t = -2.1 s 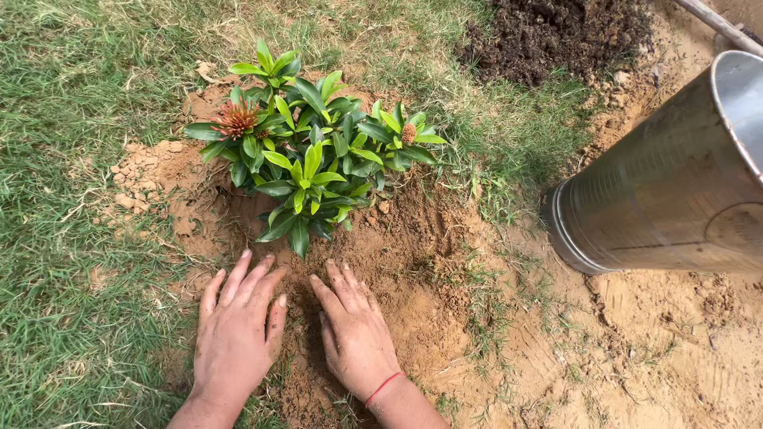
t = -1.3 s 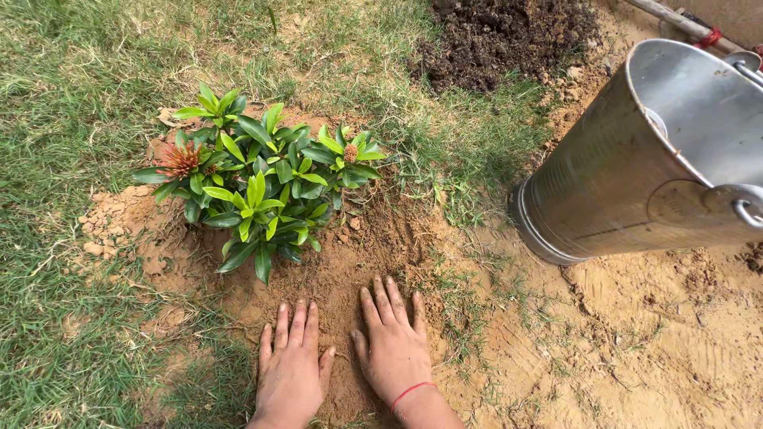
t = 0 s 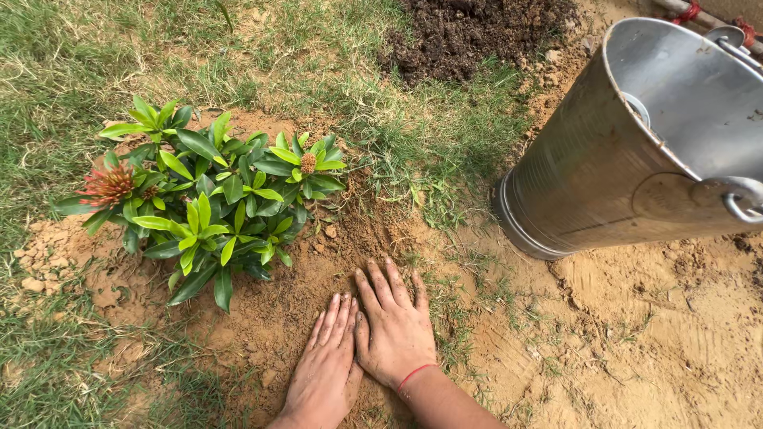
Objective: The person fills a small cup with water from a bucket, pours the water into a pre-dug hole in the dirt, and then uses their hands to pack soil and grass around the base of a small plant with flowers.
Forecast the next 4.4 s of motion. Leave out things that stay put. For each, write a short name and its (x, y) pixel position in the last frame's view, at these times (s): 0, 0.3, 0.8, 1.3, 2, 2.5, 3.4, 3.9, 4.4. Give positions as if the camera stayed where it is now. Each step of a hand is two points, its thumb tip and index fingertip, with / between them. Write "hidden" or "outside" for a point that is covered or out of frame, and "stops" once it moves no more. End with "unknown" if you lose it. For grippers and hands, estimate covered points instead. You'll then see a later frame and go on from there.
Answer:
left hand: (358, 361)/(349, 304) (359, 303)/(349, 271) (357, 280)/(347, 251) (350, 276)/(337, 255) (354, 300)/(323, 284) (359, 304)/(326, 285) (356, 299)/(326, 281) stops
right hand: (359, 319)/(364, 270) (355, 325)/(340, 276) (357, 262)/(348, 216) (347, 248)/(345, 218) (319, 253)/(321, 226) (354, 293)/(348, 275) (366, 303)/(351, 285) (319, 203)/(297, 195) (300, 211)/(312, 200)

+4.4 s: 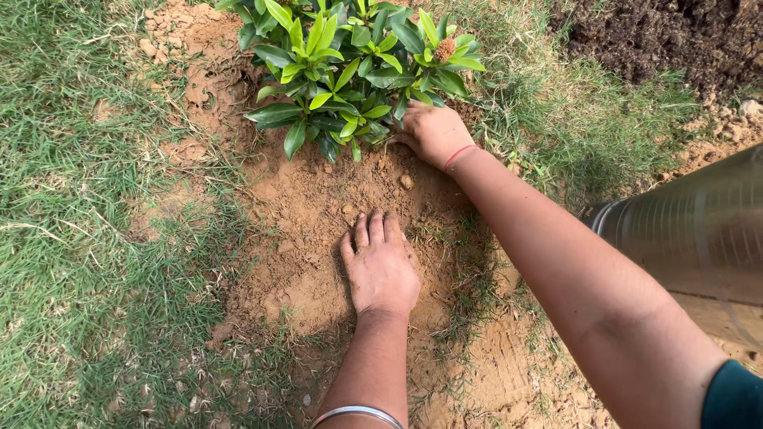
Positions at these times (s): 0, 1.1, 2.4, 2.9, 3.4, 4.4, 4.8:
clump of grass, leaves and dirt: hidden (411, 239) (423, 212) (457, 207) (559, 230) (478, 240) (516, 248)
left hand: (401, 241)/(386, 211) (409, 249)/(398, 216) (420, 235)/(413, 224) (436, 247)/(427, 232) (501, 277)/(495, 258) (453, 248)/(447, 230) (509, 259)/(501, 233)
right hand: (395, 134)/(411, 131) (428, 264)/(428, 233) (427, 224)/(435, 224) (452, 216)/(455, 223) (555, 228)/(540, 245) (501, 253)/(503, 247) (542, 269)/(546, 248)

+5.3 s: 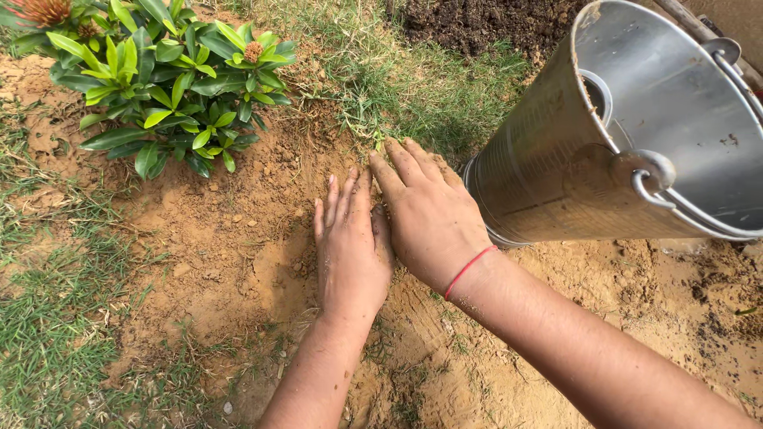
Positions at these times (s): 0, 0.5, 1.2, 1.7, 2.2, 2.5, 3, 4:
small steel cup: (595, 99) (595, 99) (595, 99) (595, 99) (559, 108) (564, 129) (573, 164) outside
left hand: (377, 213)/(361, 171) (516, 129)/(533, 46) (597, 157)/(600, 105) (555, 158)/(570, 121) (523, 165)/(534, 133) (528, 164)/(541, 126) (559, 136)/(557, 75) unknown
right hand: (390, 207)/(378, 151) (553, 116)/(576, 20) (597, 160)/(626, 94) (532, 178)/(566, 125) (515, 166)/(520, 121) (516, 173)/(514, 166) (578, 160)/(552, 150) outside

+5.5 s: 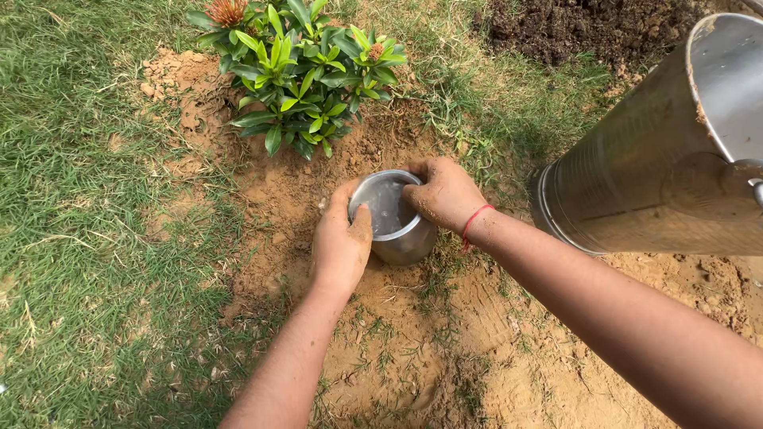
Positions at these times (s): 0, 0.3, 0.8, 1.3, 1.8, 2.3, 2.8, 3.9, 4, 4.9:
small steel cup: (395, 216) (378, 213) (373, 220) (354, 224) (354, 228) (351, 227) (347, 227) (341, 229) stops
left hand: (365, 206)/(355, 183) (327, 232)/(323, 228) (350, 273)/(333, 234) (349, 261)/(316, 229) (361, 251)/(331, 230) (358, 250)/(330, 233) (363, 249)/(327, 236) (363, 246)/(326, 243) (362, 246)/(324, 242) (361, 243)/(328, 248)
right hand: (407, 194)/(399, 180) (394, 185)/(391, 179) (385, 188)/(380, 179) (360, 189)/(356, 184) (366, 187)/(356, 190) (360, 183)/(360, 191) (349, 184)/(350, 188) (334, 182)/(345, 194) (337, 180)/(347, 195) (331, 177)/(348, 193)

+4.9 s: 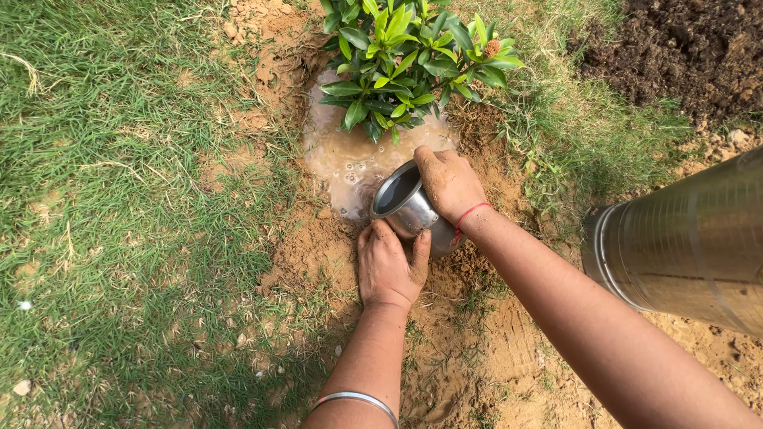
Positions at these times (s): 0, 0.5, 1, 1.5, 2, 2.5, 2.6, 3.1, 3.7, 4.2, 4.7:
small steel cup: (414, 207) (415, 206) (415, 208) (418, 210) (405, 195) (402, 225) (409, 222) (544, 167) outside outside outside
left hand: (430, 228)/(387, 221) (428, 225)/(386, 220) (427, 223)/(385, 220) (425, 224)/(388, 220) (419, 220)/(393, 220) (394, 233)/(386, 215) (399, 228)/(386, 210) (557, 178)/(514, 128) outside outside outside
right hand: (420, 152)/(424, 172) (412, 152)/(420, 166) (409, 149)/(413, 161) (409, 162)/(411, 162) (365, 137)/(385, 152) (393, 153)/(412, 182) (407, 146)/(419, 173) (599, 99)/(599, 105) outside outside outside

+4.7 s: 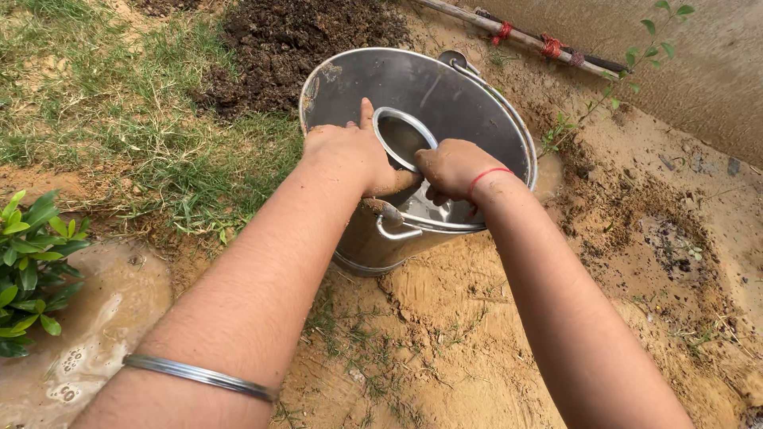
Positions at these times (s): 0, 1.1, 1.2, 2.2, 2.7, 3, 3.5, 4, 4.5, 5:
small steel cup: (403, 145) (395, 181) (395, 181) (395, 166) (402, 163) (406, 144) (401, 52) (140, 225) (133, 412) outside
left hand: (422, 186)/(361, 98) (388, 192)/(373, 151) (386, 191)/(372, 152) (372, 131)/(350, 105) (397, 105)/(368, 111) (397, 92)/(388, 93) (384, 37)/outside (136, 243)/(61, 173) outside/(78, 402) outside
right hand: (426, 163)/(434, 190) (372, 159)/(366, 164) (376, 167)/(378, 177) (385, 143)/(387, 136) (401, 131)/(411, 129) (405, 121)/(419, 114) (400, 104)/(434, 91) (144, 321)/(183, 292) outside outside

